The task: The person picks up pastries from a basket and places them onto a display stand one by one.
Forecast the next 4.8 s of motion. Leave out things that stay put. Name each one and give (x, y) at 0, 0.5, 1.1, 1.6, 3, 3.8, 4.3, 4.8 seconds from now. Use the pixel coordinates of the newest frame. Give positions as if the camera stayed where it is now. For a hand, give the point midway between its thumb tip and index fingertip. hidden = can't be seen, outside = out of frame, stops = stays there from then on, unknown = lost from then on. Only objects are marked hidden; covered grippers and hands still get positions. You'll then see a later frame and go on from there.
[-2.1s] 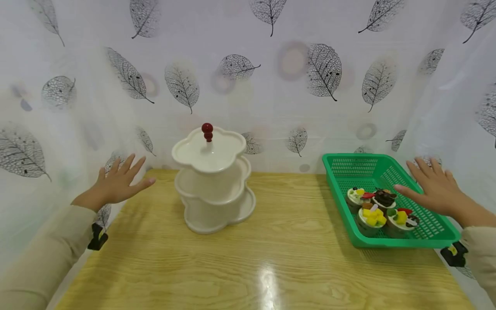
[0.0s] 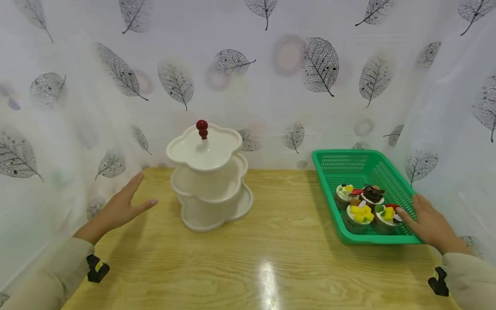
green plastic basket: (370, 195) (341, 198) (310, 197) (298, 197) stops
pink dessert cup topped with yellow mango chunks: (359, 218) (330, 220) (297, 220) (284, 218) stops
cream dessert cup with blueberry and strawberry slice: (346, 195) (319, 197) (291, 196) (280, 195) stops
dessert cup with mango, strawberry, mint and chocolate: (387, 219) (358, 221) (325, 221) (312, 221) stops
right hand: (406, 202) (374, 204) (339, 206) (324, 207) (333, 185) (329, 180) unknown

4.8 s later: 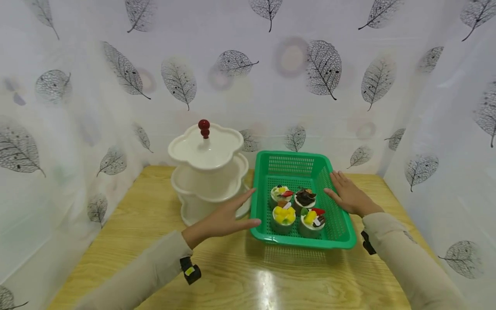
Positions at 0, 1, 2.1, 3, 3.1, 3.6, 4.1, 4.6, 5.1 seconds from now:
pink dessert cup topped with yellow mango chunks: (283, 220) (283, 220) (285, 218) (288, 218) (288, 217) (289, 209) (288, 196) (269, 175) (230, 146)
left hand: (258, 204) (283, 203) (285, 216) (290, 215) (290, 213) (290, 205) (288, 191) (268, 172) (228, 142)

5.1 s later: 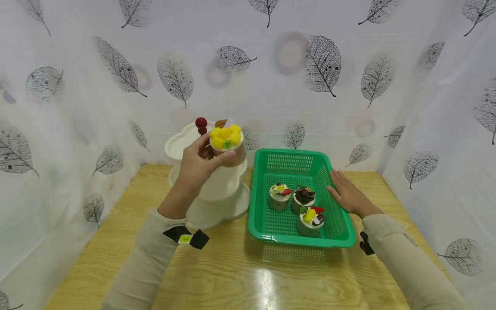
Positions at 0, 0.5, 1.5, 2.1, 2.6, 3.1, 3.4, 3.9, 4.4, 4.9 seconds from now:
pink dessert cup topped with yellow mango chunks: (227, 145) (205, 140) (207, 146) stops
left hand: (225, 141) (204, 137) (205, 143) (207, 144) (206, 144) (200, 135) (205, 131) (251, 151) (277, 176) (282, 189)

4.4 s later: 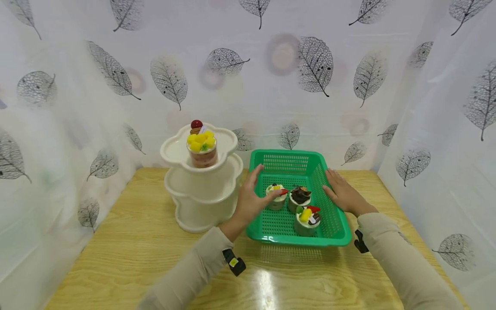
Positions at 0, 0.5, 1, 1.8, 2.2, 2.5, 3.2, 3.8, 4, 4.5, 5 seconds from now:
cream dessert cup with blueberry and strawberry slice: (276, 196) (276, 196) (276, 196) (276, 196) (276, 196) (275, 196) (275, 195) (277, 189) (280, 184) (276, 178) (266, 180)
left hand: (271, 176) (277, 189) (276, 191) (278, 179) (276, 186) (276, 189) (275, 195) (277, 188) (280, 183) (281, 180) (270, 179)

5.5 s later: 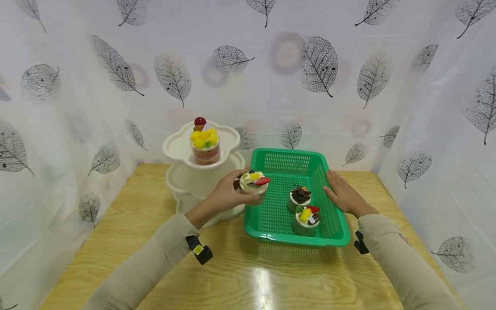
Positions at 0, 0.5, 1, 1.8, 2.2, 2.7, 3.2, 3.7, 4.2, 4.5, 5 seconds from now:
cream dessert cup with blueberry and strawberry slice: (253, 187) (234, 189) (220, 189) (213, 182) stops
left hand: (256, 184) (232, 187) (218, 188) (212, 180) (211, 179) (212, 181) (212, 181) (208, 183) (240, 203) (277, 200) (301, 209)

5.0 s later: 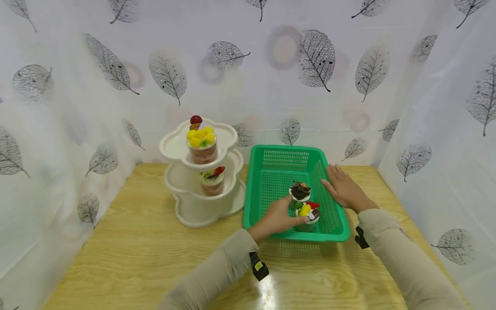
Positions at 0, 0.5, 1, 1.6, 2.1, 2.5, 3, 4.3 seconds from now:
dessert cup with mango, strawberry, mint and chocolate: (307, 215) (307, 215) (306, 215) (306, 216) (306, 215) (305, 215) (304, 207) (232, 209)
left hand: (300, 205) (305, 215) (305, 216) (303, 215) (304, 215) (304, 216) (304, 205) (232, 206)

